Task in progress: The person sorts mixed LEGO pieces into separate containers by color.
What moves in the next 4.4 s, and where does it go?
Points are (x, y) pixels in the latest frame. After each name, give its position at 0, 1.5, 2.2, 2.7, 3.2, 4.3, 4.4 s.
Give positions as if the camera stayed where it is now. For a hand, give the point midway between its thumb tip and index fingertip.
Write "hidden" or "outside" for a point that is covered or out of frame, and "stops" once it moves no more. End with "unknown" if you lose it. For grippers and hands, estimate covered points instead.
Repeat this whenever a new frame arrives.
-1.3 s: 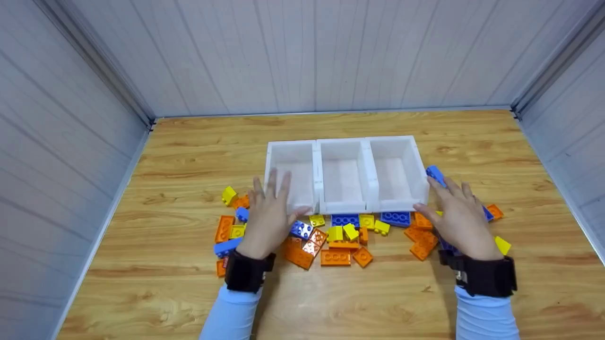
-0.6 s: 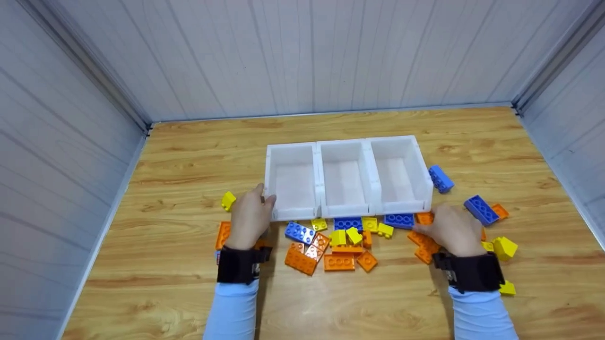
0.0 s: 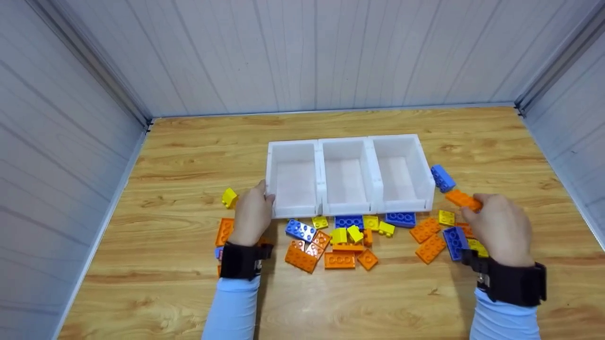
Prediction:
orange LEGO brick: (463, 199) (389, 176) stops
orange LEGO brick: (425, 230) (425, 230) (423, 231) (423, 228) (420, 232) (404, 177) (396, 168)
right hand: (464, 202) (404, 173) (421, 218) (413, 223) (412, 231) (396, 175) (391, 168)

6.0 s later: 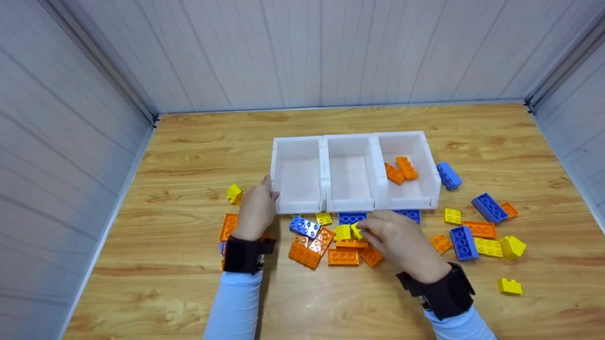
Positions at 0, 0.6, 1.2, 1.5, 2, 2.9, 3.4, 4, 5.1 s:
flat orange LEGO plate: (352, 244) (349, 246) (351, 256) (379, 204) (412, 183) (404, 189) stops
flat orange LEGO plate: (343, 257) (343, 257) (343, 257) (343, 257) (343, 257) (343, 257) (343, 257) (337, 273) (414, 186)
right hand: (355, 231) (352, 249) (354, 251) (384, 207) (418, 182) (385, 204) (340, 250) (333, 276) (404, 184)

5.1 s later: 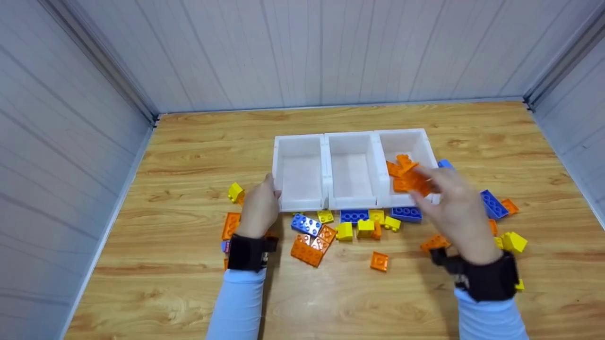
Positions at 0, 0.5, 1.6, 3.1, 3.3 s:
flat orange LEGO plate: (418, 181) (396, 166) (390, 173) (390, 173) hidden
dark blue LEGO brick: (406, 214) (406, 214) (400, 213) (384, 192) (365, 166)
right hand: (406, 180) (393, 163) (396, 213) (381, 191) (362, 167)

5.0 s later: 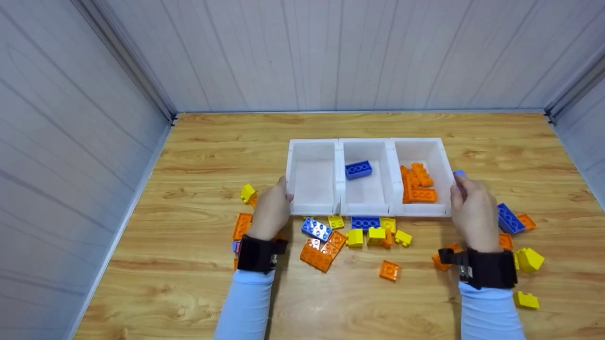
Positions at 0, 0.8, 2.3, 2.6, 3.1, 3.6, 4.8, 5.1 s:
light blue LEGO brick: hidden (274, 221) (370, 194) (383, 193) (377, 189) stops
flat orange LEGO plate: hidden (275, 245) (275, 245) (275, 245) (275, 245) hidden (309, 219) (387, 197)
left hand: (285, 182) (275, 192) (370, 192) (384, 189) (380, 185) (322, 204) (311, 219) (389, 198)

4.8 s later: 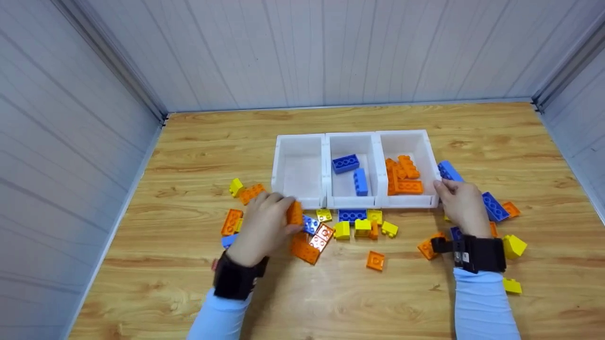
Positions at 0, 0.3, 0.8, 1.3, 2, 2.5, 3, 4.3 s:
flat orange LEGO plate: (295, 213) (370, 189) (423, 176) (418, 185) stops
flat orange LEGO plate: (232, 222) (232, 222) (232, 222) (232, 222) (232, 222) (233, 214) (282, 180) (406, 162)
left hand: (297, 213) (372, 190) (421, 176) (380, 177) (231, 203) (231, 213) (284, 180) (404, 156)

